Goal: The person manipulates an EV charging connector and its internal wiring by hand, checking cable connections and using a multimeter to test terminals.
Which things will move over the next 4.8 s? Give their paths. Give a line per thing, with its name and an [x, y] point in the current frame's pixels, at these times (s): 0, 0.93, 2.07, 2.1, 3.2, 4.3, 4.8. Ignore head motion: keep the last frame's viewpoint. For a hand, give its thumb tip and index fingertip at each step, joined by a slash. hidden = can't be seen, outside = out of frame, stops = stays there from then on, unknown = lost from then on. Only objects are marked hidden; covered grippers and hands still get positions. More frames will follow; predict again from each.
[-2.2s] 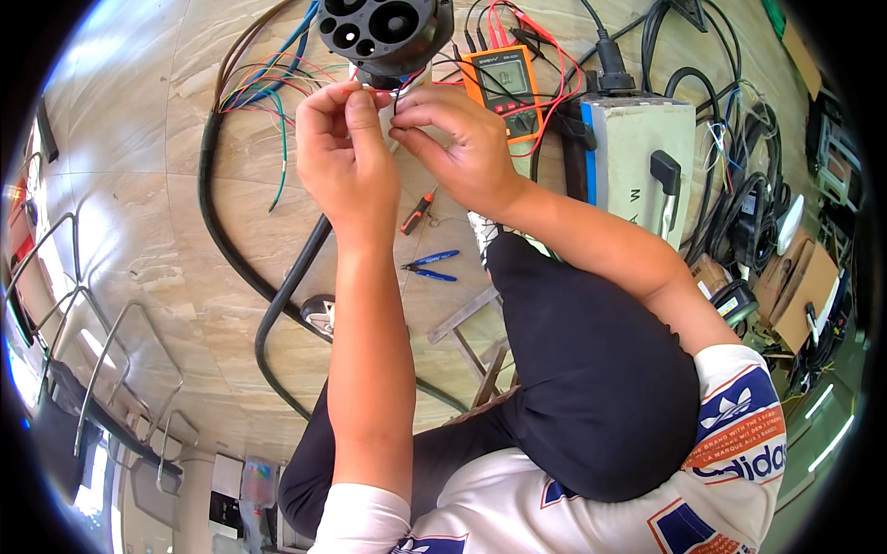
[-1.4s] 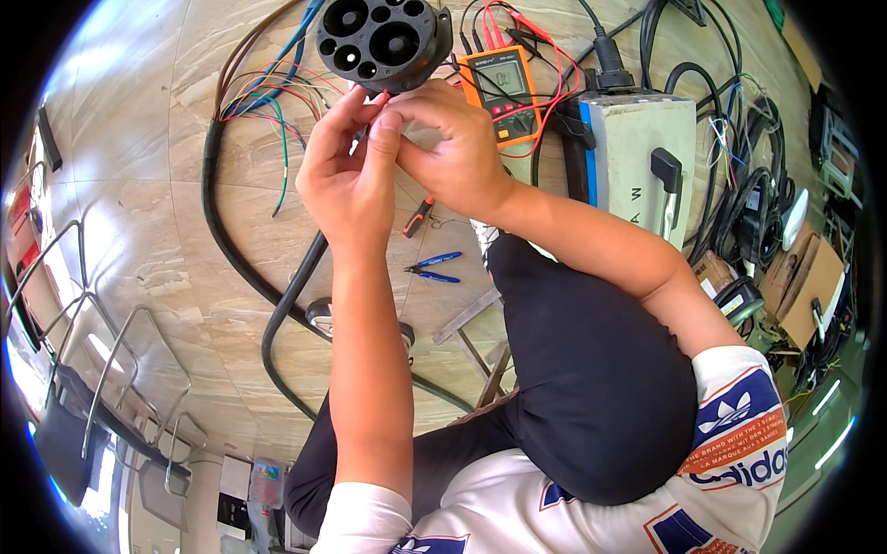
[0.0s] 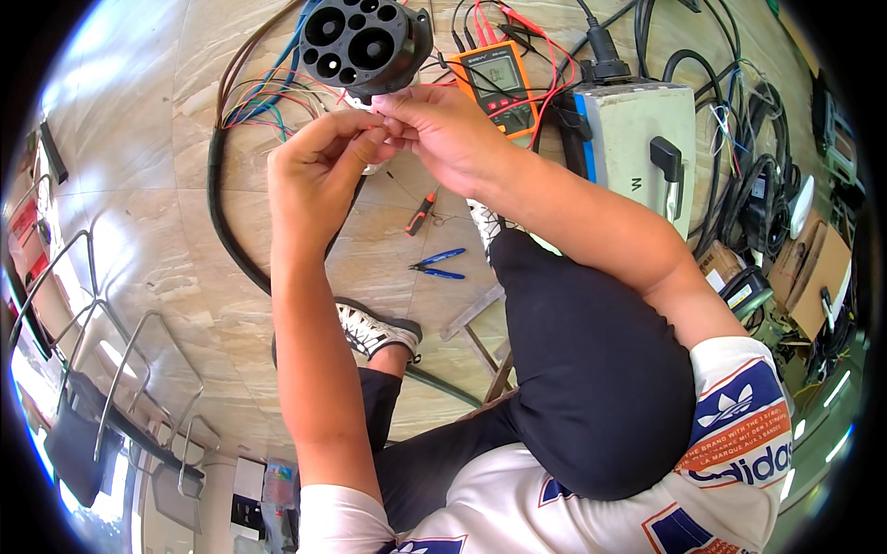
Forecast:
white and black EV charging connector with cable: [366, 55] [364, 55] [378, 63] [377, 63] [382, 63] [383, 64] [393, 70]
left hand: [378, 132]/[379, 120] [373, 122]/[358, 115] [352, 134]/[361, 124] [354, 135]/[364, 126] [370, 142]/[369, 138] [357, 134]/[352, 129] [353, 138]/[353, 128]
right hand: [382, 99]/[378, 114] [377, 100]/[372, 114] [367, 111]/[365, 128] [368, 111]/[365, 128] [371, 114]/[366, 127] [366, 113]/[364, 130] [361, 114]/[358, 120]

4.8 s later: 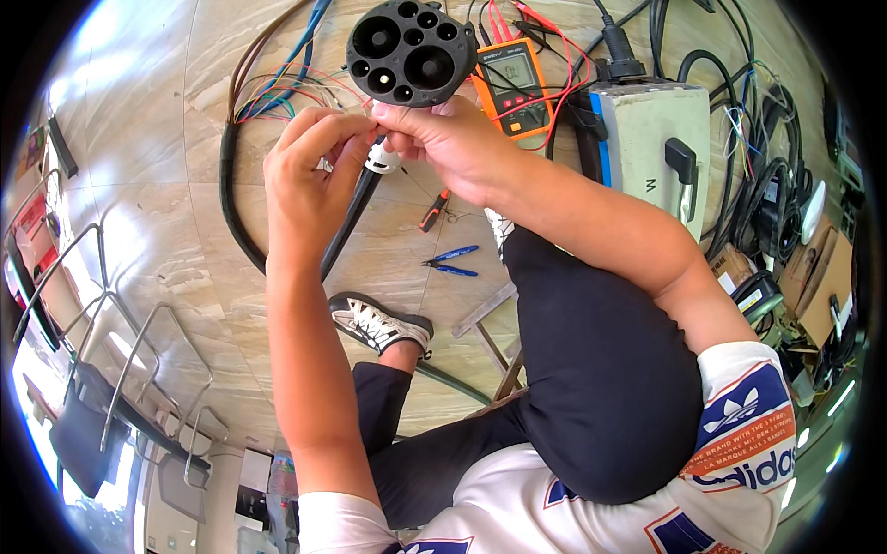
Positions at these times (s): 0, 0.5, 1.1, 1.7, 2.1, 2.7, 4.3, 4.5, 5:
white and black EV charging connector with cable: [407, 66] [406, 65] [403, 63] [399, 60] [395, 62] [377, 70] [378, 62] [382, 59] [374, 58]
left hand: [368, 135]/[367, 125] [378, 133]/[366, 127] [366, 132]/[362, 134] [362, 127]/[372, 141] [368, 135]/[357, 137] [332, 99]/[324, 103] [311, 75]/[320, 63] [354, 69]/[349, 57] [338, 79]/[348, 67]
right hand: [376, 110]/[373, 116] [378, 106]/[377, 120] [374, 108]/[372, 121] [374, 109]/[378, 136] [369, 109]/[368, 131] [399, 147]/[424, 117] [378, 94]/[377, 83] [375, 93]/[375, 83] [371, 92]/[383, 91]

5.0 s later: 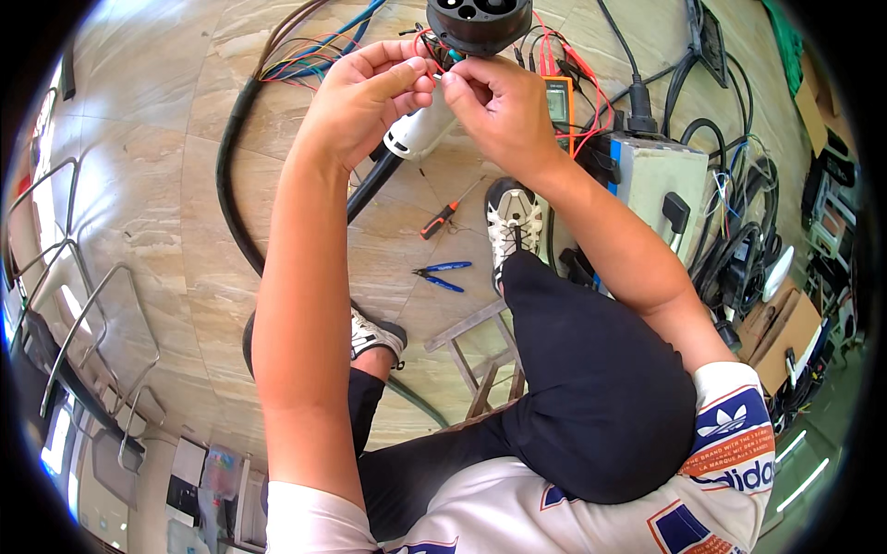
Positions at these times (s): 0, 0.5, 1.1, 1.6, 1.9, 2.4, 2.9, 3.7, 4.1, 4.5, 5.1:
white and black EV charging connector with cable: [460, 53] [462, 53] [466, 55] [469, 60] [484, 65] [488, 62] [485, 57] [481, 56] [476, 53] [471, 50] [468, 49]
left hand: [419, 60]/[428, 53] [419, 60]/[426, 44] [432, 62]/[427, 43] [431, 66]/[425, 49] [440, 77]/[433, 59] [434, 92]/[438, 68] [436, 101]/[431, 82] [415, 107]/[412, 96] [408, 104]/[410, 97] [404, 102]/[409, 97] [405, 108]/[395, 102]
right hand: [448, 84]/[455, 87] [455, 93]/[459, 96] [454, 94]/[465, 92] [482, 86]/[492, 78] [492, 91]/[497, 83] [464, 126]/[464, 106] [460, 119]/[460, 101] [455, 117]/[450, 106] [448, 113]/[447, 104] stops

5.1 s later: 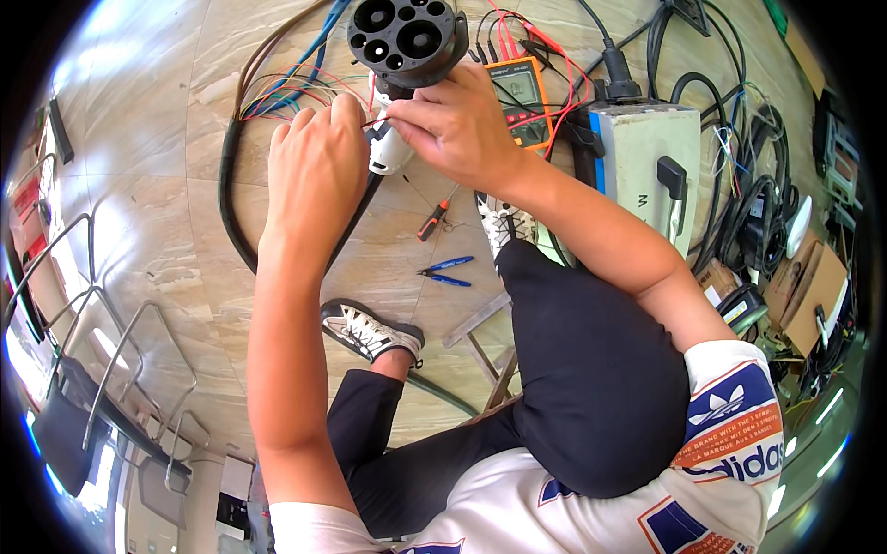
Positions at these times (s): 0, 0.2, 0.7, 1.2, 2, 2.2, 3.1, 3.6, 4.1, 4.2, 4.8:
white and black EV charging connector with cable: [405, 58] [404, 58] [404, 60] [408, 60] [441, 75] [459, 93] [465, 101] [477, 93] [448, 72] [441, 62] [396, 51]
left hand: [358, 129]/[347, 126] [366, 129]/[348, 129] [363, 121]/[363, 123] [370, 132]/[369, 123] [399, 147]/[393, 147] [420, 153]/[413, 149] [427, 168]/[434, 153] [413, 165]/[407, 156] [385, 146]/[381, 142] [375, 143]/[372, 137] [347, 124]/[341, 119]
right hand: [399, 126]/[396, 117] [399, 128]/[396, 118] [396, 127]/[396, 118] [399, 125]/[397, 116] [424, 136]/[420, 126] [444, 144]/[440, 136] [458, 150]/[452, 141] [453, 148]/[446, 141] [432, 131]/[428, 124] [419, 125]/[418, 118] [386, 114]/[385, 104]

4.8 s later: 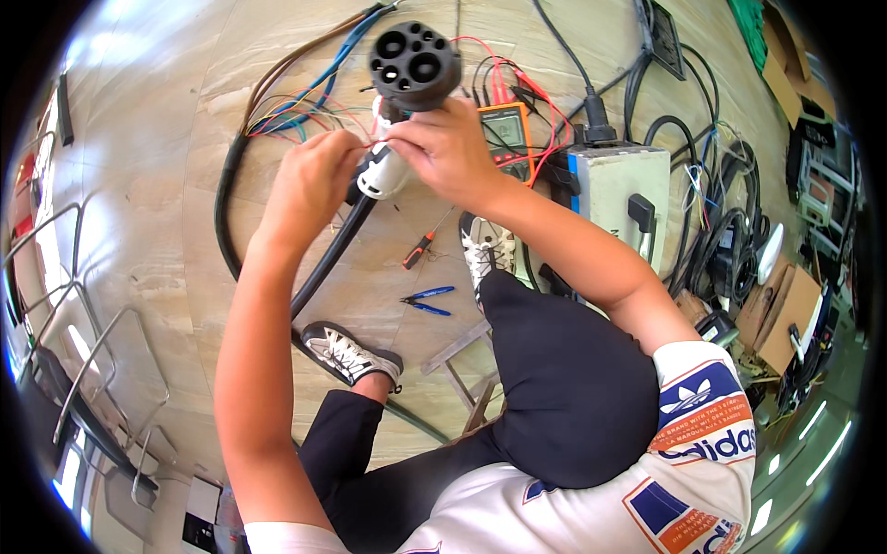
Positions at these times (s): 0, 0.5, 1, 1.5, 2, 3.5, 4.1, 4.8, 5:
white and black EV charging connector with cable: [407, 91] [396, 112] [432, 136] [461, 169] [449, 143] [435, 146] stops
left hand: [357, 152]/[352, 147] [348, 145]/[348, 145] [380, 223]/[350, 188] [392, 207]/[373, 177] [377, 191]/[358, 167] [376, 326]/[365, 311] [428, 471]/[412, 451] [434, 419]/[420, 404] [422, 418]/[417, 402]
right hand: [392, 147]/[391, 138] [402, 150]/[422, 96] [415, 173]/[424, 134] [467, 196]/[471, 170] [458, 165]/[455, 151] [491, 242]/[490, 238] [629, 418]/[636, 391] [654, 365]/[658, 339] [657, 346]/[671, 301]

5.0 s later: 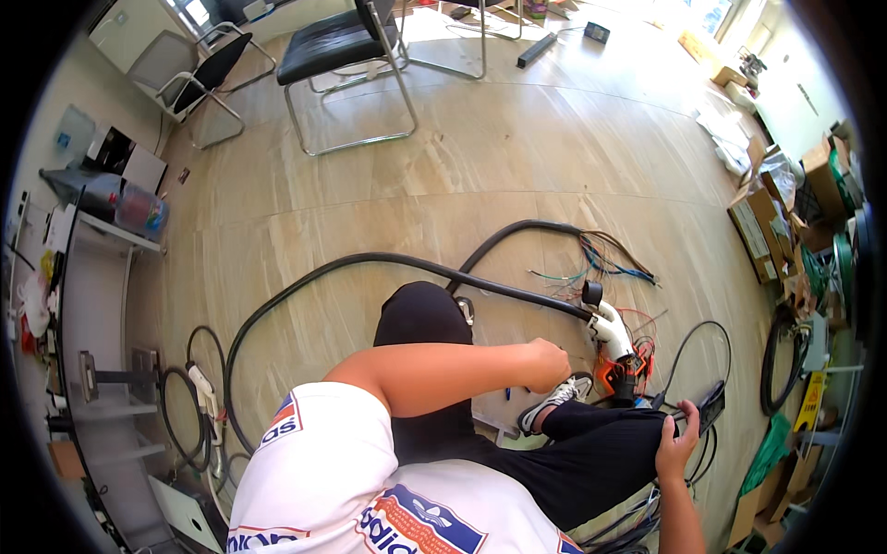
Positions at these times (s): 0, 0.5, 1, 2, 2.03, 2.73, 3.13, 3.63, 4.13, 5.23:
left hand: [542, 382]/[542, 376] [540, 387]/[542, 371] [534, 386]/[536, 370] [555, 362]/[559, 347] [555, 363]/[559, 347] [555, 360]/[560, 346] [556, 365]/[562, 351] [544, 369]/[550, 353] [525, 371]/[537, 359] [539, 372]/[549, 358]
right hand: [671, 421]/[685, 403] [666, 416]/[674, 404] [661, 417]/[664, 414] outside/[621, 546] outside/[620, 551] outside outside [524, 456]/[524, 433] [518, 410]/[517, 405] [507, 408]/[506, 406]

